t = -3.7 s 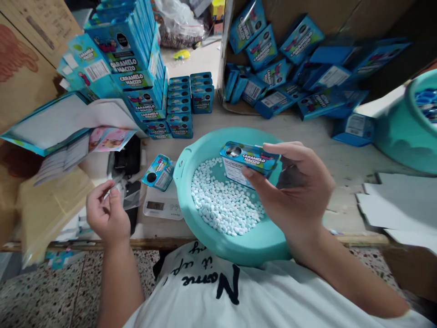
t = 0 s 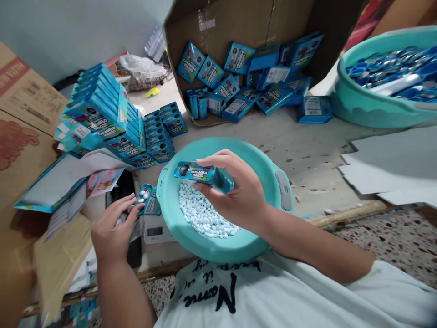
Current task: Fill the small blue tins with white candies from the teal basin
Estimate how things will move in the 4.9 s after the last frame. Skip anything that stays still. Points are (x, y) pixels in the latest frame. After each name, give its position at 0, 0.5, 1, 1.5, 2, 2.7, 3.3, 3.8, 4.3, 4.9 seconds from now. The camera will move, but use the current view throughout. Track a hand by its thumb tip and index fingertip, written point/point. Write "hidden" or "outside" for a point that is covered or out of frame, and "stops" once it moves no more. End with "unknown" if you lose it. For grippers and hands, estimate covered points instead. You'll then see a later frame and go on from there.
left hand: (140, 204)/(137, 201) (143, 203)/(137, 195) (148, 202)/(148, 204) (213, 227)/(207, 222) (212, 229)/(212, 231) (208, 222)/(211, 226) (131, 205)/(132, 199) (139, 206)/(138, 200) unknown
right hand: (198, 179)/(194, 166) (198, 179)/(194, 167) (198, 179)/(194, 167) (194, 178)/(193, 166) (192, 174)/(191, 162) (194, 176)/(192, 164) (193, 177)/(191, 165) (194, 175)/(196, 150) (194, 177)/(194, 157) (194, 174)/(198, 152)

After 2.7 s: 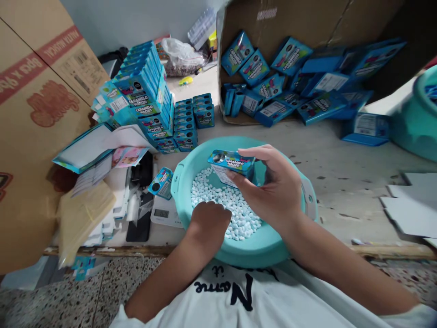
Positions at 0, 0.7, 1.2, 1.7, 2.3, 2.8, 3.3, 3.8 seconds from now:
small blue candy tin: (230, 167) (229, 166) (229, 165) (228, 167) (234, 166) (279, 147) (309, 174) (318, 171)
small blue candy tin: (162, 183) (162, 183) (162, 183) (162, 183) (162, 183) (162, 183) (172, 152) (216, 117)
teal basin of white candies: (242, 200) (242, 200) (242, 200) (242, 200) (244, 199) (262, 205) stops
left hand: (222, 218)/(223, 223) (155, 183)/(157, 178) (161, 186)/(161, 180) unknown
right hand: (229, 168)/(233, 155) (228, 168)/(232, 156) (228, 167)/(241, 142) (229, 169)/(238, 149) (231, 166)/(243, 144) (275, 145)/(305, 113) (324, 163)/(354, 146) (339, 165)/(351, 152)

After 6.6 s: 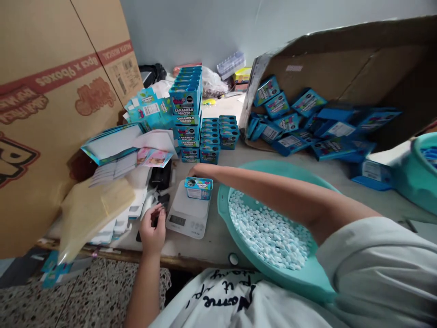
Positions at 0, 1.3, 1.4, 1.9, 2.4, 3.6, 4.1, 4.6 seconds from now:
small blue candy tin: (199, 188) (199, 188) (199, 188) (199, 188) (200, 186) (200, 185) (201, 185) (245, 188)
left hand: (162, 210)/(161, 205) (170, 209)/(169, 202) (171, 211)/(171, 203) (167, 178)/(171, 177) (203, 197)/(194, 178) (206, 195)/(194, 177) (205, 192)/(197, 182) (236, 195)/(260, 187)

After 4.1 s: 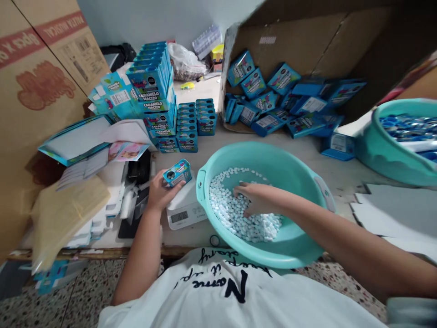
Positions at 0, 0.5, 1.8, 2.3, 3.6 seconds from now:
small blue candy tin: (178, 174) (210, 171) (172, 176) (173, 174) (177, 161)
left hand: (183, 181)/(175, 171) (207, 179)/(228, 168) (179, 183)/(171, 174) (130, 171)/(150, 167) (179, 160)/(173, 143)

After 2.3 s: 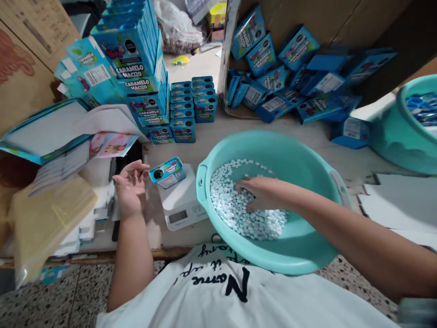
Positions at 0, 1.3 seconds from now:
small blue candy tin: (168, 172) (171, 155)
left hand: (113, 174)/(140, 164) (174, 155)/(166, 134)

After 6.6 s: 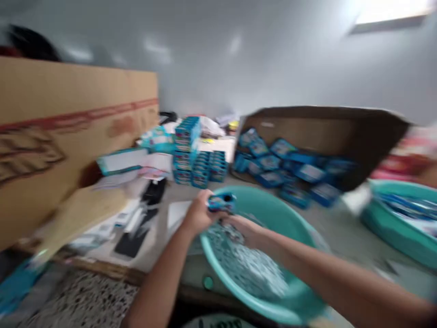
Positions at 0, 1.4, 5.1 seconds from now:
small blue candy tin: (221, 201) (233, 219) hidden
left hand: (228, 215)/(218, 204) (231, 229)/(231, 218) unknown
right hand: (213, 224)/(216, 226) (243, 218)/(242, 216) unknown

